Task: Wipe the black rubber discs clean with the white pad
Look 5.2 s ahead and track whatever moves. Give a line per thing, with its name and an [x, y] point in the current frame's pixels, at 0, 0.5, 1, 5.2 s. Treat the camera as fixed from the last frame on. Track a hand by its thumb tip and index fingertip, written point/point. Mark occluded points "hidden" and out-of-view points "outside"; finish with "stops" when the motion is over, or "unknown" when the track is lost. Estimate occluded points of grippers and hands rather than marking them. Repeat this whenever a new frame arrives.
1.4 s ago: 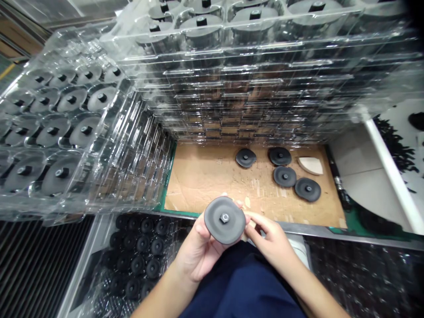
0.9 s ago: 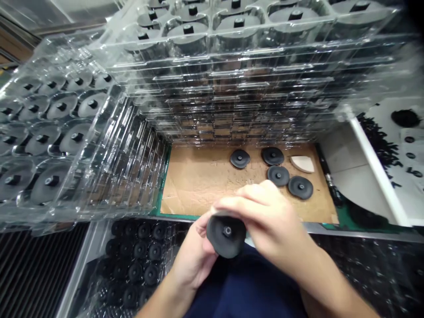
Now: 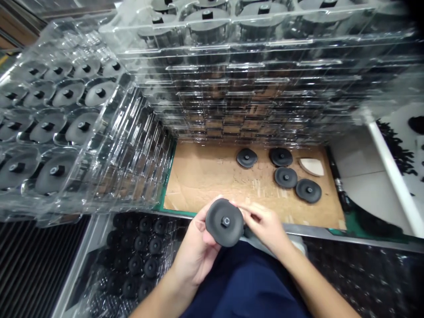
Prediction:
black rubber disc: [225, 223] [225, 234] [230, 248] hidden
white triangular pad: [246, 215] [217, 213] hidden [233, 189]
left hand: [217, 237]/[223, 199] [225, 231]/[226, 202] [218, 238]/[232, 211] unknown
right hand: [244, 208]/[236, 206] [225, 226]/[209, 217] [240, 215]/[218, 221] [250, 173]/[252, 159]

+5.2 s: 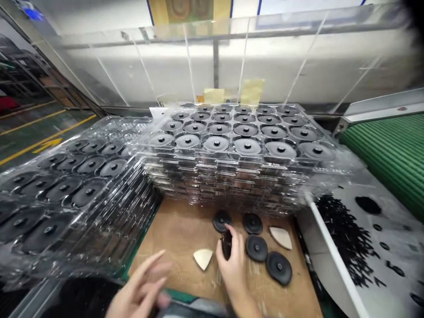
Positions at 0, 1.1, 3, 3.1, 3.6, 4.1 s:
black rubber disc: [227, 244] [145, 276] hidden [180, 298] [176, 280] [171, 282]
white triangular pad: [203, 258] [201, 255] hidden [208, 253] [218, 285] [157, 305]
right hand: [222, 240]/[225, 225] [203, 260]/[203, 248] [187, 280]/[172, 277] [207, 258]/[202, 241] [217, 287]/[216, 273] [161, 295]/[152, 286]

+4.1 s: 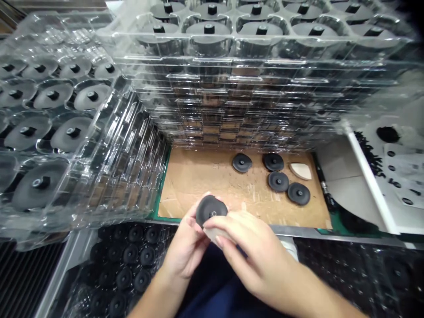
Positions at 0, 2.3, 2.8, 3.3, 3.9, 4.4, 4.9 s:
black rubber disc: [211, 215] hidden [212, 218] [212, 222] [211, 227] [219, 232] [228, 255]
white triangular pad: [215, 235] hidden [244, 199] [201, 209] [224, 185] [259, 199] hidden
right hand: [215, 226]/[199, 221] [225, 223]/[204, 232] [241, 202]/[233, 194] [215, 220]/[197, 207] [231, 183]/[215, 181] [259, 203]/[252, 192] [240, 233]/[215, 230]

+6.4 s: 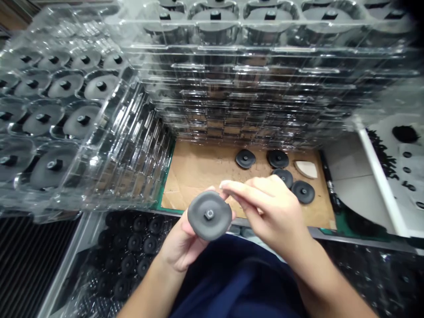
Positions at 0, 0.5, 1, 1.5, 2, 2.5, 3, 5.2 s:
black rubber disc: [209, 216] [207, 217] [198, 219] [202, 212] [204, 213] [224, 213] [226, 227] hidden
white triangular pad: [225, 190] [249, 190] [234, 214] [212, 233] [240, 195] [243, 192] stops
left hand: [197, 223]/[213, 191] [203, 226]/[214, 193] [186, 236]/[199, 196] [204, 224]/[203, 191] [190, 222]/[210, 191] [233, 232]/[193, 187] [235, 248]/[203, 181] unknown
right hand: [241, 195]/[226, 188] [248, 194]/[242, 186] [234, 208]/[227, 207] [216, 232]/[199, 227] [246, 196]/[239, 187] [246, 205]/[237, 202] [237, 233]/[230, 225] outside/[418, 203]

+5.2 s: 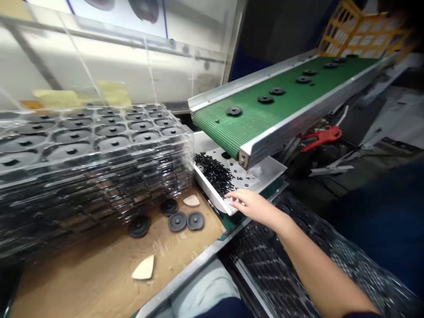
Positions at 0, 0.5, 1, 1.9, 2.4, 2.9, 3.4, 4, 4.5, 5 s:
black rubber disc: [234, 111] [228, 112] [113, 236] outside [67, 317] outside [81, 303] outside outside outside
white triangular pad: [144, 269] [144, 269] [144, 269] [144, 269] [144, 269] [144, 269] [144, 269] [137, 294] outside outside
right hand: [232, 205]/[226, 200] [221, 115]/[227, 94] [144, 226]/[96, 196] [160, 275]/[146, 270] [149, 274]/[143, 275] [142, 268]/[131, 269] [151, 268]/[142, 270] [138, 290]/[134, 287] outside outside

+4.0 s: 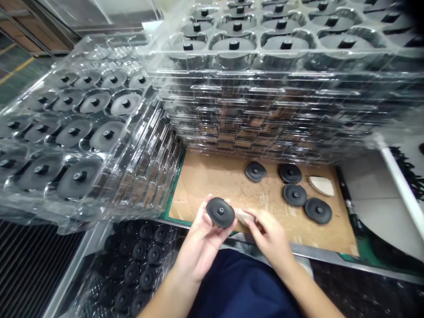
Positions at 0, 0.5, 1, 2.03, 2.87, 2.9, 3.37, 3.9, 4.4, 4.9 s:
black rubber disc: [221, 212] [232, 225] [238, 235] [255, 262] [232, 227] [232, 227] [235, 244] [233, 229] [234, 219] hidden
white triangular pad: [244, 216] [243, 246] [244, 215] hidden [261, 205] [262, 203] [246, 202] [225, 201] [264, 210] hidden
left hand: [209, 211]/[213, 199] [239, 229]/[235, 205] [260, 240]/[253, 214] [258, 245]/[256, 233] [223, 233]/[231, 206] [225, 234]/[232, 208] [233, 257]/[239, 225] [230, 237]/[234, 211] [232, 228]/[232, 202] unknown
right hand: [248, 217]/[242, 209] [240, 237]/[224, 229] [263, 240]/[244, 224] [268, 229]/[245, 233] [257, 209]/[252, 199] [255, 211]/[248, 200] [236, 231]/[215, 231] [238, 210]/[221, 209] [256, 213]/[246, 203] [250, 245]/[228, 235]

